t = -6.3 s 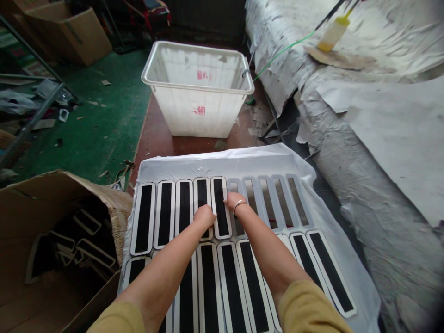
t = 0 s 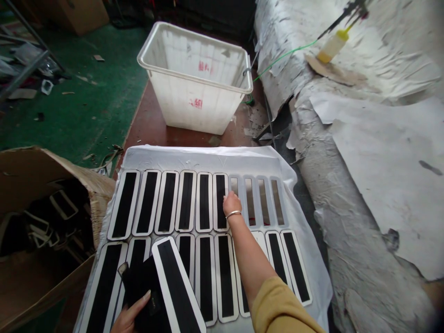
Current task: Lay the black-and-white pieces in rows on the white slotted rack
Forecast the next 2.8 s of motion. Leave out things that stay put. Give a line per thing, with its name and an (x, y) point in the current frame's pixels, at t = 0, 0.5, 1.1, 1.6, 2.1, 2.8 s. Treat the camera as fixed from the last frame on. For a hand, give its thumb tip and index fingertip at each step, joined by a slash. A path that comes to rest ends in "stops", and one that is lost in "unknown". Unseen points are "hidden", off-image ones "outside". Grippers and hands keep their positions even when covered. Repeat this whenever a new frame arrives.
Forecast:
black piece with white-edged base: (165, 287) (195, 290) (277, 269) (262, 204) (252, 193) (252, 202)
left hand: (149, 293)/(154, 283) (173, 269)/(179, 256) (230, 240)/(233, 236) (232, 226)/(232, 212) (226, 213)/(228, 202) (225, 213)/(229, 201)
right hand: (225, 197)/(227, 196) (219, 199)/(224, 193) (234, 263)/(233, 227) (247, 204)/(262, 197) (236, 198)/(248, 187) (240, 203)/(243, 192)

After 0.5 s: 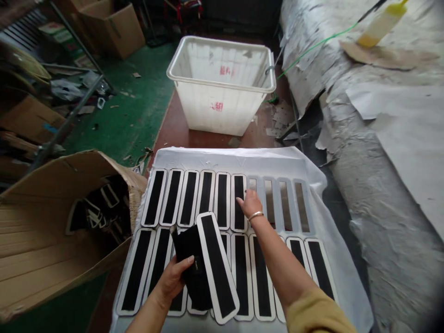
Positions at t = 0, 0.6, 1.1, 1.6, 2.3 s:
black piece with white-edged base: (210, 265) (285, 261) (279, 206) (268, 194) (268, 204)
left hand: (191, 258)/(196, 248) (245, 238)/(248, 236) (247, 227)/(248, 213) (242, 214)/(245, 203) (241, 214)/(246, 202)
right hand: (236, 200)/(240, 194) (248, 261)/(249, 228) (264, 207)/(281, 200) (252, 199)/(266, 190) (257, 205)/(261, 194)

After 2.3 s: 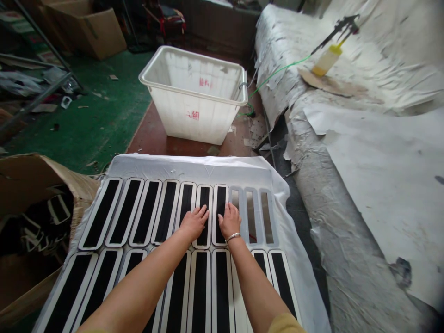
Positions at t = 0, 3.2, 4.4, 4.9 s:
left hand: (205, 223)/(211, 210) outside unknown
right hand: (222, 213)/(227, 202) outside outside (209, 317)/outside

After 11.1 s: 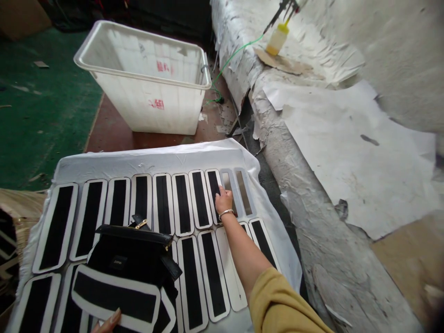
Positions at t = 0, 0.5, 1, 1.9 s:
right hand: (218, 195)/(219, 186) (216, 192)/(217, 184) (204, 201)/(207, 191) (202, 282)/(196, 235)

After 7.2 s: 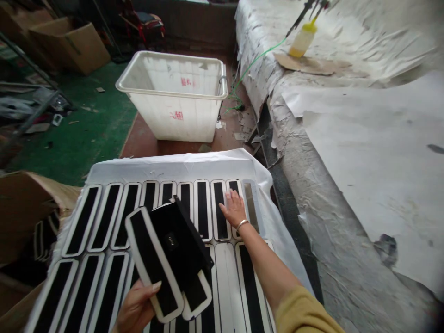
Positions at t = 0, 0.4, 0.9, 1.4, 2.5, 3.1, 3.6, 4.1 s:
bunch of black-and-white pieces: (169, 259) (186, 253) (183, 248) (153, 281) (292, 216) (274, 199) (267, 204) (256, 205)
black piece with white-edged base: hidden hidden (175, 272) outside hidden hidden hidden hidden
left hand: (160, 282)/(163, 259) (181, 274)/(186, 250) (150, 273)/(179, 249) outside (266, 226)/(251, 205) (269, 218)/(260, 207) (263, 222)/(263, 223) (227, 259)/(224, 253)
right hand: (221, 206)/(226, 194) (208, 249)/(211, 224) (190, 287)/(199, 240) outside/(170, 273) (294, 227)/(308, 210) (274, 212)/(294, 197) (263, 218)/(281, 201) (250, 211)/(262, 199)

